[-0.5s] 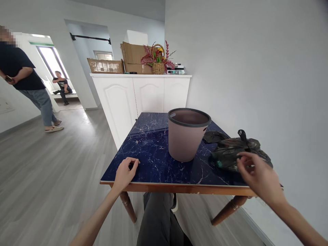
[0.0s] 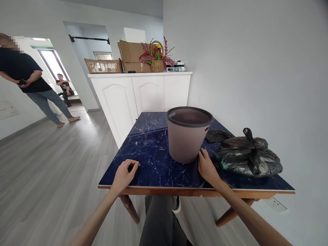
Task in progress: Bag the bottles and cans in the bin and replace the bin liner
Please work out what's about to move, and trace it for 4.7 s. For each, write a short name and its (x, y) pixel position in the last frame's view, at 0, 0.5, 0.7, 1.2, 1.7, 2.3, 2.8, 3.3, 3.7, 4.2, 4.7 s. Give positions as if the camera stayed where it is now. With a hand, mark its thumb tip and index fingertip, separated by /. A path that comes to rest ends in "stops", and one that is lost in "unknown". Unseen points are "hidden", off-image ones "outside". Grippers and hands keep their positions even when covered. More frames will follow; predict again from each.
black bin liner: (217, 136) (217, 136) (217, 136) (218, 136) (213, 140) (200, 161) (188, 203) (163, 174) (144, 162) (138, 163) (141, 163)
mauve waste bin: (187, 135) (187, 135) (187, 135) (187, 135) (187, 135) (187, 135) (187, 135) (180, 131) (182, 136) (181, 139) (184, 135)
left hand: (138, 162)/(139, 166) (147, 154)/(145, 159) (147, 154)/(146, 158) (144, 155)/(144, 160) (143, 157)/(144, 161) (144, 160)/(144, 165) (175, 188)/(175, 182) (139, 162)/(140, 168) (123, 162)/(123, 168) (116, 161)/(113, 160) (135, 161)/(133, 158)
right hand: (200, 161)/(197, 149) (194, 147)/(195, 140) (195, 144)/(196, 137) (199, 141)/(204, 138) (197, 149)/(199, 144) (195, 185)/(194, 173) (215, 185)/(202, 175) (196, 128)/(194, 115) (192, 130)/(189, 125) (192, 135)/(190, 127) (174, 170)/(164, 165)

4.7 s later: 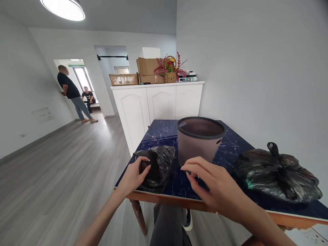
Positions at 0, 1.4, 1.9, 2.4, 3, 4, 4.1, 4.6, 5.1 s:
black bin liner: (155, 167) (168, 198) (166, 203) (151, 181) (178, 181) (209, 123) (205, 134) (196, 133) (194, 133)
left hand: (151, 165)/(149, 162) (140, 201)/(132, 193) (129, 205)/(131, 185) unknown
right hand: (191, 176)/(182, 170) (216, 165)/(210, 162) (196, 188)/(195, 181) (215, 202)/(188, 189) (239, 132)/(218, 123) (283, 96)/(254, 106) (247, 118)/(232, 122) (209, 132)/(197, 129) (203, 132)/(194, 129)

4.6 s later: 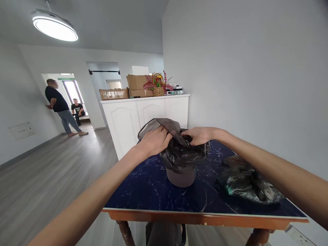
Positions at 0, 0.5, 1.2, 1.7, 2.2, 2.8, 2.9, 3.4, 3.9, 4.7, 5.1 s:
black bin liner: (179, 146) (177, 146) (175, 139) (180, 147) (176, 147) (184, 144) (183, 147) (186, 147) (181, 152) (204, 140) (214, 136)
mauve waste bin: (181, 168) (181, 168) (181, 168) (181, 168) (181, 168) (181, 168) (181, 168) (181, 168) (182, 166) (203, 150) (214, 145)
left hand: (173, 132)/(170, 133) (172, 138)/(166, 144) (163, 115)/(165, 123) (163, 124)/(163, 126) (167, 119)/(166, 120) (176, 125)/(174, 130) (175, 128)/(173, 132) (167, 140)/(164, 133) (171, 177)/(167, 151) (153, 169)/(154, 172) (154, 170)/(155, 173)
right hand: (190, 145)/(181, 142) (185, 145)/(178, 142) (187, 152)/(181, 144) (200, 182)/(201, 185) (187, 137)/(188, 131) (213, 146)/(209, 142) (212, 155)/(207, 152) (202, 142)/(200, 129) (190, 165)/(190, 140) (205, 136)/(207, 133) (217, 140)/(236, 126)

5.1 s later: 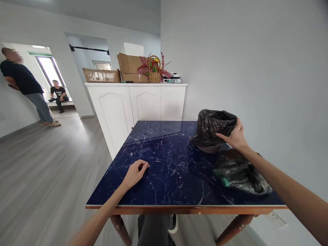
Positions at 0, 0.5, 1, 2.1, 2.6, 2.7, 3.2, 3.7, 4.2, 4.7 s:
left hand: (148, 164)/(149, 167) (148, 165)/(149, 167) (151, 170)/(150, 165) (151, 176)/(151, 163) stops
right hand: (215, 133)/(236, 118) (204, 156)/(206, 150) (184, 180)/(181, 170) stops

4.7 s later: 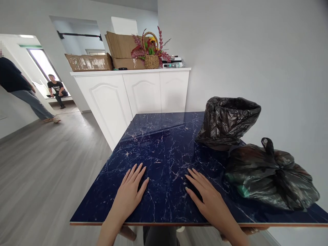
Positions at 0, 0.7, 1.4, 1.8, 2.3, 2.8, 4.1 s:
filled black trash bag: (271, 178) (271, 178) (271, 178) (271, 178) (263, 176) (206, 176) (166, 167)
left hand: (147, 181)/(147, 166) (147, 182)/(147, 166) (147, 182)/(147, 166) (148, 181)/(147, 166) (148, 182)/(147, 167) (147, 183)/(147, 168) (160, 159)/(163, 158)
right hand: (188, 190)/(184, 175) (188, 189)/(184, 174) (188, 189)/(185, 174) (196, 191)/(190, 176) (270, 179)/(272, 167) (207, 183)/(204, 171) (174, 166)/(173, 167)

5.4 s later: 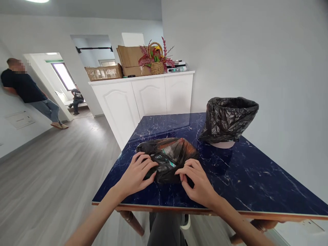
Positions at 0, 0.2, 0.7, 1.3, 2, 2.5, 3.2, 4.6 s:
filled black trash bag: (168, 160) (167, 161) (164, 170) (163, 169) (165, 161) (176, 161) (182, 163) (179, 162)
clear bottle with teal cap: (166, 161) (166, 161) (166, 161) (166, 161) (166, 161) (166, 161) (179, 169) (129, 136)
left hand: (153, 172)/(159, 167) (147, 178)/(153, 180) (133, 186)/(138, 185) (144, 191)/(153, 183) (144, 165)/(145, 161) (163, 178)/(156, 155) (162, 176)/(160, 167) (127, 122)/(124, 121)
right hand: (184, 178)/(175, 176) (180, 181)/(167, 172) (170, 196)/(163, 193) (172, 192)/(160, 184) (177, 178)/(180, 156) (197, 187)/(196, 165) (213, 184)/(212, 167) (213, 183)/(212, 167)

